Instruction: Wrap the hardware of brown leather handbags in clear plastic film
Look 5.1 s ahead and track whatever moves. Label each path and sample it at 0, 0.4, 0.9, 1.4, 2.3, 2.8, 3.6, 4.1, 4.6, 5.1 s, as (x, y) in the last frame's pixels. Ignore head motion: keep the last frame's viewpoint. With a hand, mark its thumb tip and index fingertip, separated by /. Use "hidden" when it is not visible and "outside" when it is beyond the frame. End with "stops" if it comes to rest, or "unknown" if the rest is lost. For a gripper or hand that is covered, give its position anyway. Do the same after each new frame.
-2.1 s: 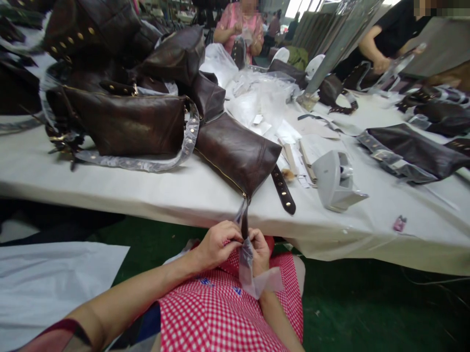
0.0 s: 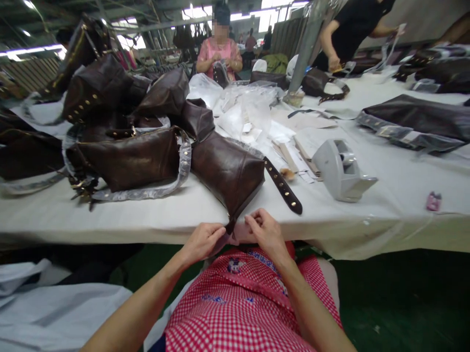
brown leather handbag: (229, 172) (228, 169) (228, 171) (228, 169) (224, 168) (221, 165) (245, 167) (258, 171) (257, 107) (231, 151)
short clear plastic sleeve: (226, 241) (230, 235) (229, 234) (225, 247) (239, 240) (219, 248) (294, 235) (310, 226) (291, 214) (276, 204)
long clear plastic sleeve: (246, 149) (246, 149) (246, 149) (246, 149) (246, 149) (246, 149) (246, 149) (246, 149) (153, 176) (180, 207)
left hand: (226, 229)/(217, 244) (225, 227)/(219, 241) (228, 219)/(222, 230) (244, 213)/(233, 226) (238, 258)/(241, 259) (221, 247)/(225, 248) (204, 200)/(207, 190) (207, 181)/(210, 174) (180, 153)/(179, 152) (193, 176)/(194, 174)
right hand: (243, 216)/(248, 221) (234, 196)/(247, 193) (234, 200)/(247, 197) (235, 231)/(236, 231) (234, 210)/(239, 223) (231, 214)/(224, 222) (288, 203)/(292, 200) (306, 215)/(302, 212) unknown

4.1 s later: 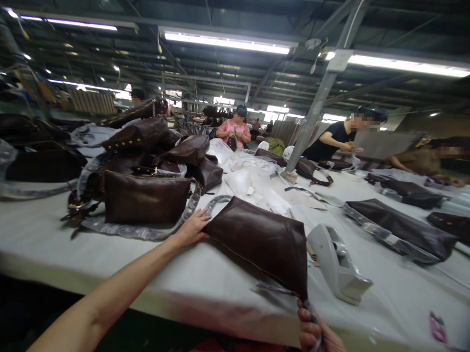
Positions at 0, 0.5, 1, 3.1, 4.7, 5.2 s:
brown leather handbag: (261, 241) (278, 203) (239, 213) (254, 222) (248, 219) (258, 225)
short clear plastic sleeve: (314, 330) (293, 306) (276, 286) (300, 269) stops
long clear plastic sleeve: (217, 202) (171, 226) (172, 259) (204, 305) (209, 293) (196, 308)
left hand: (208, 235)/(213, 228) (211, 219)/(210, 217) (199, 229)/(199, 226) outside (224, 267)/(219, 260) (219, 289)/(216, 281)

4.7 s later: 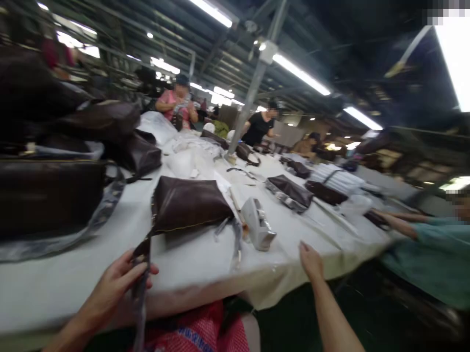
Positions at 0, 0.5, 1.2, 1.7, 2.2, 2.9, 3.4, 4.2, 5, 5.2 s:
brown leather handbag: (189, 204) (198, 210) (186, 224) (178, 227) (177, 230) (184, 230) (179, 231) (200, 219) (196, 217) (197, 215)
small pink thread snips: hidden hidden (179, 278) (172, 287) (169, 296) (173, 300) (180, 290) (291, 233) stops
long clear plastic sleeve: (140, 298) (117, 326) (137, 313) (136, 317) outside outside outside (143, 325) (136, 308) outside
left hand: (159, 263)/(155, 255) (150, 291)/(149, 282) (152, 324)/(155, 311) (147, 336)/(150, 321) (146, 341)/(146, 328) (150, 345)/(153, 333) (145, 344)/(146, 328) (168, 311)/(169, 298) (149, 324)/(146, 288) (113, 306)/(123, 293)

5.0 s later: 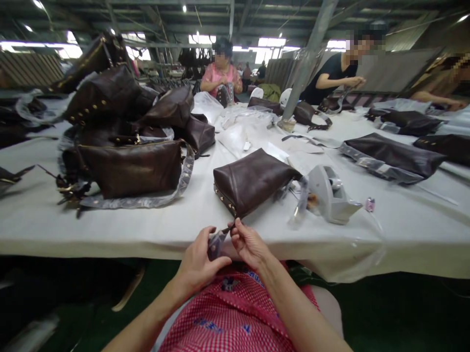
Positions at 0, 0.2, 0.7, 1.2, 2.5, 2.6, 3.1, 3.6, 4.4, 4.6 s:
brown leather handbag: (253, 181) (255, 179) (258, 182) (263, 182) (263, 186) (262, 187) (267, 189) (264, 188) (266, 187) (268, 187)
long clear plastic sleeve: (216, 244) (198, 264) (184, 285) (204, 273) (214, 263) (217, 258) (209, 251) (206, 254) (204, 253) (201, 254)
left hand: (227, 256)/(220, 233) (201, 239)/(205, 234) (215, 240)/(214, 251) (228, 234)/(225, 246) (225, 223)/(217, 231) (226, 222)/(219, 231) (219, 237)/(211, 245) (215, 239)/(211, 245) (206, 258)/(206, 265) (203, 257)/(201, 266)
right hand: (233, 217)/(234, 224) (222, 211)/(226, 219) (223, 215)/(227, 222) (230, 213)/(225, 222) (218, 214)/(224, 220) (219, 213)/(225, 221) (227, 223)/(227, 228) (217, 226)/(215, 228) (220, 222)/(219, 226) (227, 213)/(219, 204)

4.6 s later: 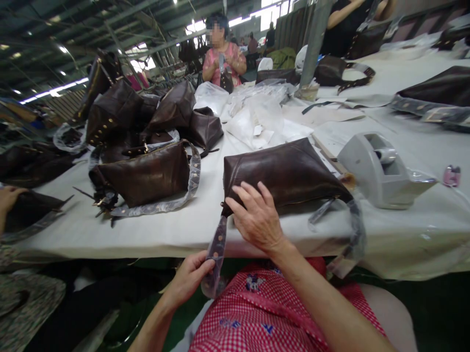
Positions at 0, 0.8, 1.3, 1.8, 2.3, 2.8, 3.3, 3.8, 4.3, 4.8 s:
brown leather handbag: (281, 176) (283, 172) (286, 172) (286, 170) (288, 166) (287, 168) (288, 167) (276, 165) (265, 165) (267, 162)
long clear plastic sleeve: (215, 256) (219, 241) (226, 236) (228, 226) (227, 236) (231, 237) (227, 237) (237, 221) (274, 242) (282, 249)
left hand: (217, 260)/(217, 269) (226, 240)/(222, 246) (224, 222)/(219, 236) (228, 221)/(226, 233) (235, 217)/(234, 215) (232, 217)/(232, 228) (231, 237)/(228, 244) (236, 192)/(238, 200) (224, 179)/(224, 181) (228, 181)/(224, 182)
right hand: (235, 212)/(225, 203) (224, 207)/(228, 213) (226, 208)/(228, 214) (229, 211)/(231, 215) (233, 209)/(234, 213) (233, 209)/(235, 214) (233, 206)/(232, 209) (234, 237)/(238, 237) (325, 300)/(308, 288) outside

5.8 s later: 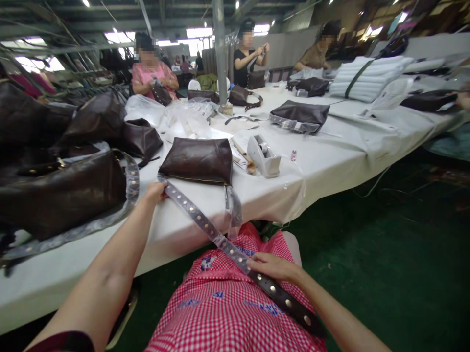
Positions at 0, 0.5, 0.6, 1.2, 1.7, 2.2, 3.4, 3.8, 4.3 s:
brown leather handbag: (198, 161) (201, 160) (199, 160) (202, 157) (206, 158) (204, 157) (182, 166) stops
short clear plastic sleeve: (233, 210) (233, 210) (233, 210) (233, 210) (233, 210) (233, 210) (219, 211) (212, 200) hidden
long clear plastic sleeve: (208, 228) (241, 244) (242, 244) (226, 221) (233, 230) (238, 234) (163, 262) (162, 254) (197, 235)
left hand: (170, 182)/(168, 182) (228, 231)/(227, 230) (232, 237)/(226, 239) (221, 200)/(216, 208) (209, 196)/(202, 205) (191, 203)/(184, 211) (221, 261)/(230, 261) (220, 237)/(218, 222) (206, 223)/(212, 217)

